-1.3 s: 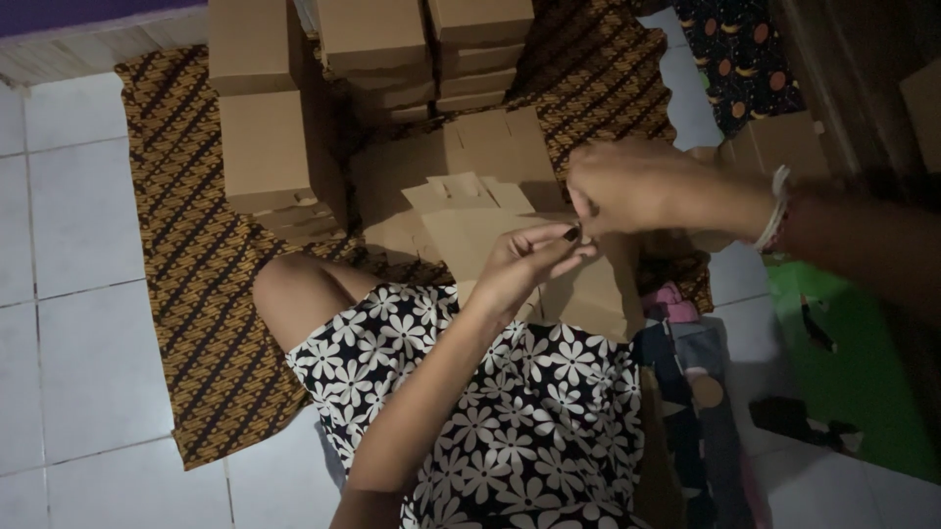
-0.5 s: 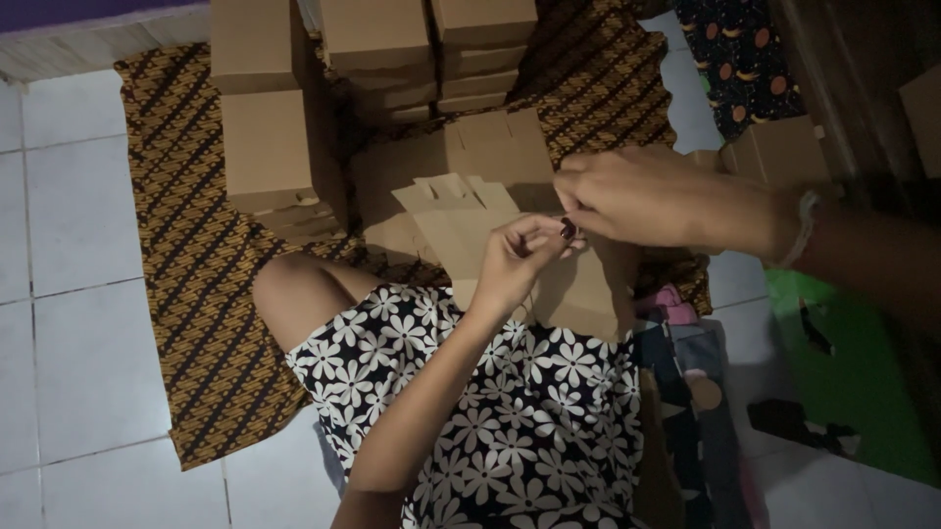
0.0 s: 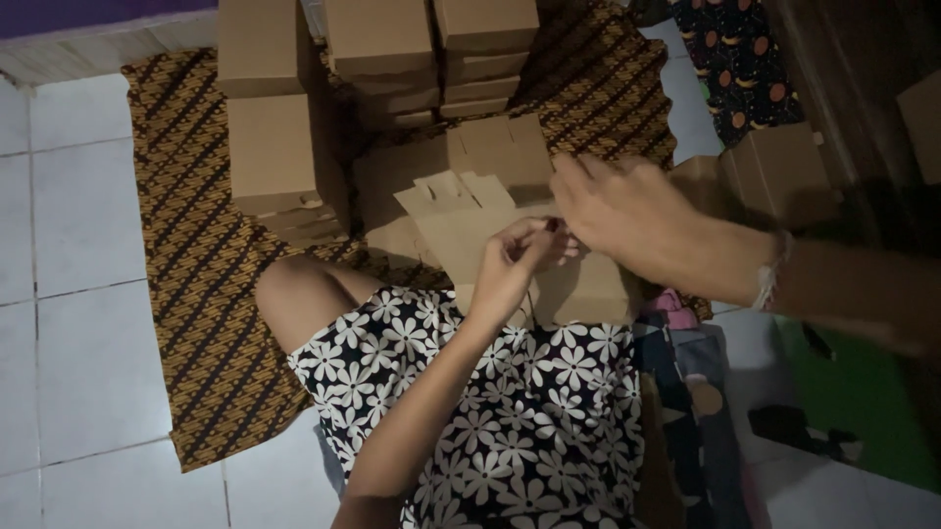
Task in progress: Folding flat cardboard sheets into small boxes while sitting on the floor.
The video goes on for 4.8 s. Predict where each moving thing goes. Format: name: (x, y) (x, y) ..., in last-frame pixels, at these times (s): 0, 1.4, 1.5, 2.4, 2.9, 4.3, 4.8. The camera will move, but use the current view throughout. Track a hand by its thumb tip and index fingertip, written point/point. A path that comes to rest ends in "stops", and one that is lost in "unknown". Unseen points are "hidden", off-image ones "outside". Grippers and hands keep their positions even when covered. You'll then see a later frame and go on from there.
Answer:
partly folded brown cardboard box: (518, 253) (475, 195) (452, 198) (449, 180) (437, 198) (422, 233) (424, 241)
left hand: (556, 234)/(568, 234) (368, 210)/(402, 206) (334, 221)/(368, 204) (449, 249)/(454, 253) (454, 230)/(443, 213) (496, 256)/(493, 226) (515, 241)/(509, 223)
right hand: (579, 186)/(578, 180) (616, 187)/(616, 137) (598, 199)/(617, 119) (555, 171)/(565, 174) (552, 201)/(551, 204) (537, 199)/(536, 206) (526, 204)/(537, 217)

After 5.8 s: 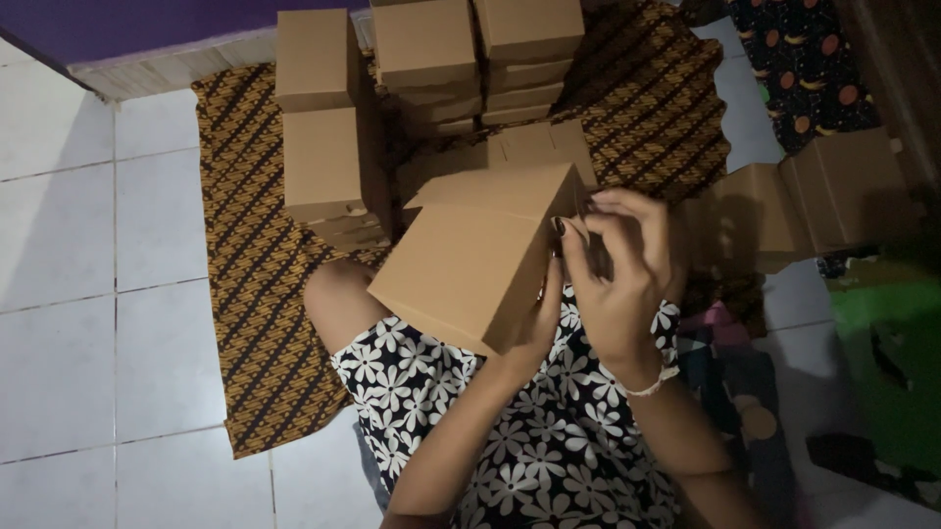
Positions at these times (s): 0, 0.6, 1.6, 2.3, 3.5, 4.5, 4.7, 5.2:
partly folded brown cardboard box: (482, 250) (475, 247) (481, 249) (500, 229) (499, 214) (480, 188) (463, 239) (480, 226)
left hand: (562, 253)/(541, 241) (557, 257)/(551, 245) (555, 261)/(558, 245) (507, 242)/(510, 252) (397, 230)/(410, 222) (446, 226)/(466, 207) (487, 209)/(498, 207) (509, 227)/(487, 207)
right hand: (560, 216)/(577, 225) (569, 225)/(573, 233) (557, 228)/(559, 232) (514, 275)/(515, 221) (547, 246)/(548, 224) (548, 211)/(557, 199) (528, 236)/(533, 224) (541, 235)/(547, 229)

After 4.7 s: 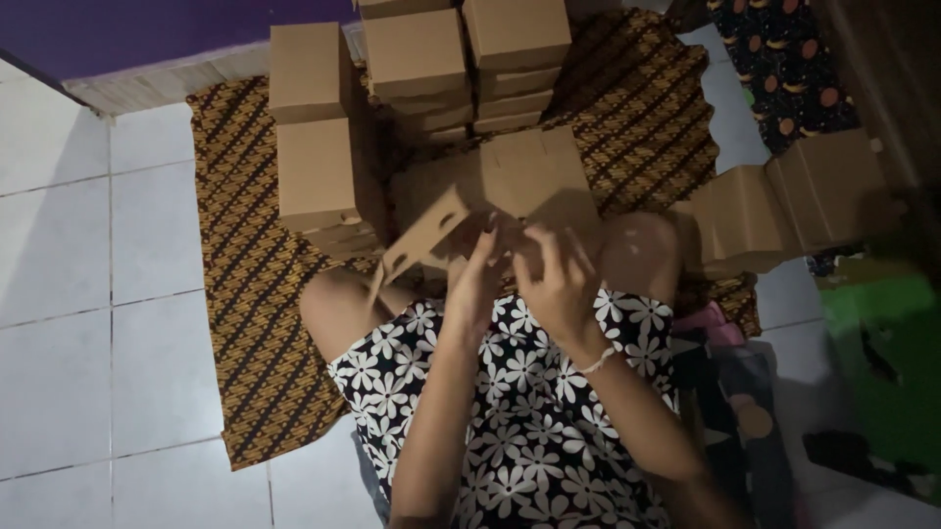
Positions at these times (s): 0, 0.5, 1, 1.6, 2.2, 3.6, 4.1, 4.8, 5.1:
partly folded brown cardboard box: (456, 247) (472, 234) (450, 225) (478, 194) (498, 230) (548, 251) (539, 240) stops
left hand: (478, 216)/(490, 215) (500, 234)/(478, 215) (512, 236)/(509, 286) (530, 289)/(526, 292) (545, 277)/(547, 248) (568, 256)/(573, 255) (555, 225)/(564, 227) (550, 225)/(560, 221) (548, 227)/(562, 229)
right hand: (519, 242)/(524, 231) (532, 241)/(537, 235) (532, 260)/(538, 232) (509, 261)/(521, 235) (556, 227)/(556, 224) (606, 220)/(612, 220) (588, 214)/(593, 213) (577, 211)/(585, 212) (574, 215)/(583, 215)

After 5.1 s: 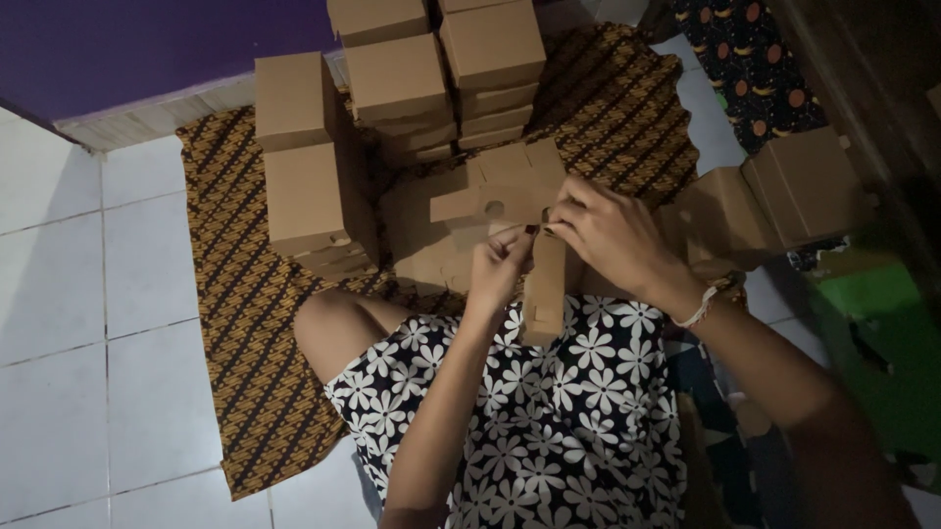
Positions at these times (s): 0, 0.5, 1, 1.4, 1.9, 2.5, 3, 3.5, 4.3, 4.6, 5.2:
partly folded brown cardboard box: (522, 247) (521, 242) (524, 246) (512, 247) (511, 252) (519, 258) (535, 273) (538, 293) (543, 293) (530, 289) (532, 287)
left hand: (532, 235)/(546, 236) (529, 239)/(539, 249) (528, 247)/(541, 243) (521, 240)/(523, 233) (520, 241)/(518, 259) (554, 290)/(549, 303) (573, 305)/(571, 280) (503, 259)/(502, 258) (500, 261)/(494, 264) (536, 281)/(533, 276) (537, 284)/(540, 275)
right hand: (557, 223)/(566, 223) (554, 219)/(568, 220) (548, 224)/(564, 222) (538, 245)/(544, 238) (557, 262)/(537, 244) (534, 275)/(536, 251) (568, 260)/(572, 258) (554, 282)/(560, 276) (568, 272)/(574, 278) (556, 268)/(561, 275) (558, 270)/(565, 269)

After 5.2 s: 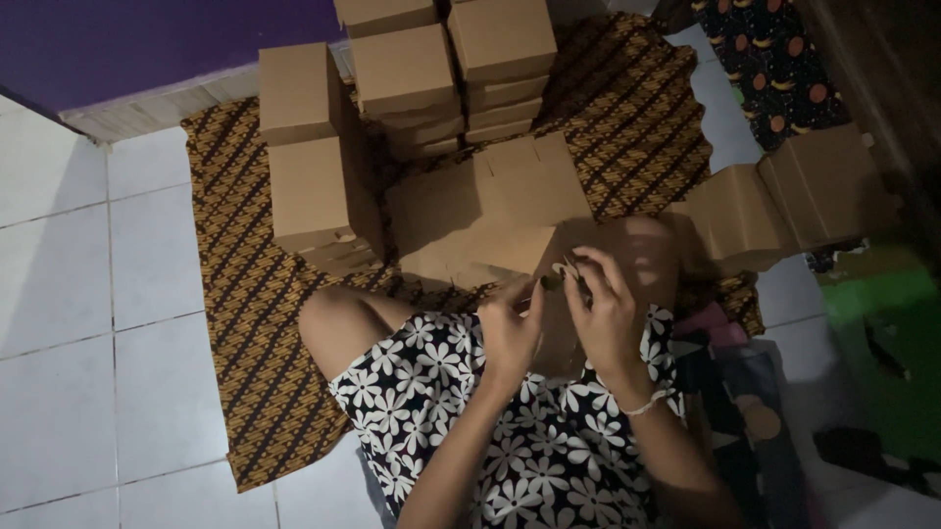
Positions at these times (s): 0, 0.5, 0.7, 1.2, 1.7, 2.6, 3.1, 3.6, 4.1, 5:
partly folded brown cardboard box: (537, 288) (535, 287) (535, 287) (537, 289) (540, 289) (538, 286) (536, 285) (531, 286) (533, 291) (513, 277)
left hand: (541, 285)/(544, 276) (542, 286)/(543, 279) (540, 285)/(544, 276) (542, 290)/(546, 280) (542, 291)/(547, 280) (541, 287)/(543, 278) (540, 289)/(543, 277) (533, 291)/(533, 274) (541, 291)/(539, 277) (532, 280)/(524, 271)
right hand: (563, 271)/(571, 270) (560, 273)/(566, 273) (560, 275)/(564, 275) (559, 272)/(563, 269) (564, 274)/(563, 267) (562, 281)/(565, 273) (565, 275)/(570, 274) (557, 278)/(559, 273) (553, 279)/(552, 277) (546, 307)/(542, 296)

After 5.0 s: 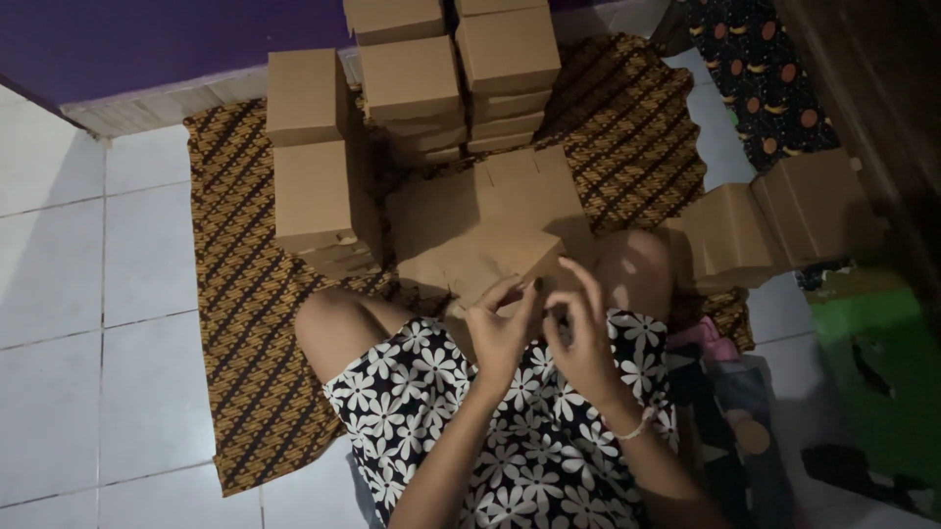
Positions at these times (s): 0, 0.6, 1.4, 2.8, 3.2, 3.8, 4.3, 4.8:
partly folded brown cardboard box: (518, 282) (510, 276) (519, 259) (499, 268) (500, 264) (496, 264) (492, 271) (499, 277)
left hand: (537, 286)/(528, 277) (585, 324)/(587, 325) (537, 284)/(556, 263) (513, 238)/(515, 265) (513, 239)/(514, 267) (517, 245)/(524, 266) (527, 253)/(532, 253) (537, 274)/(518, 259)
right hand: (549, 313)/(546, 302) (587, 258)/(628, 198) (572, 277)/(628, 222) (585, 275)/(550, 276) (584, 279)/(555, 285) (545, 299)/(559, 261) (544, 270)/(545, 258) (553, 245)/(555, 242)

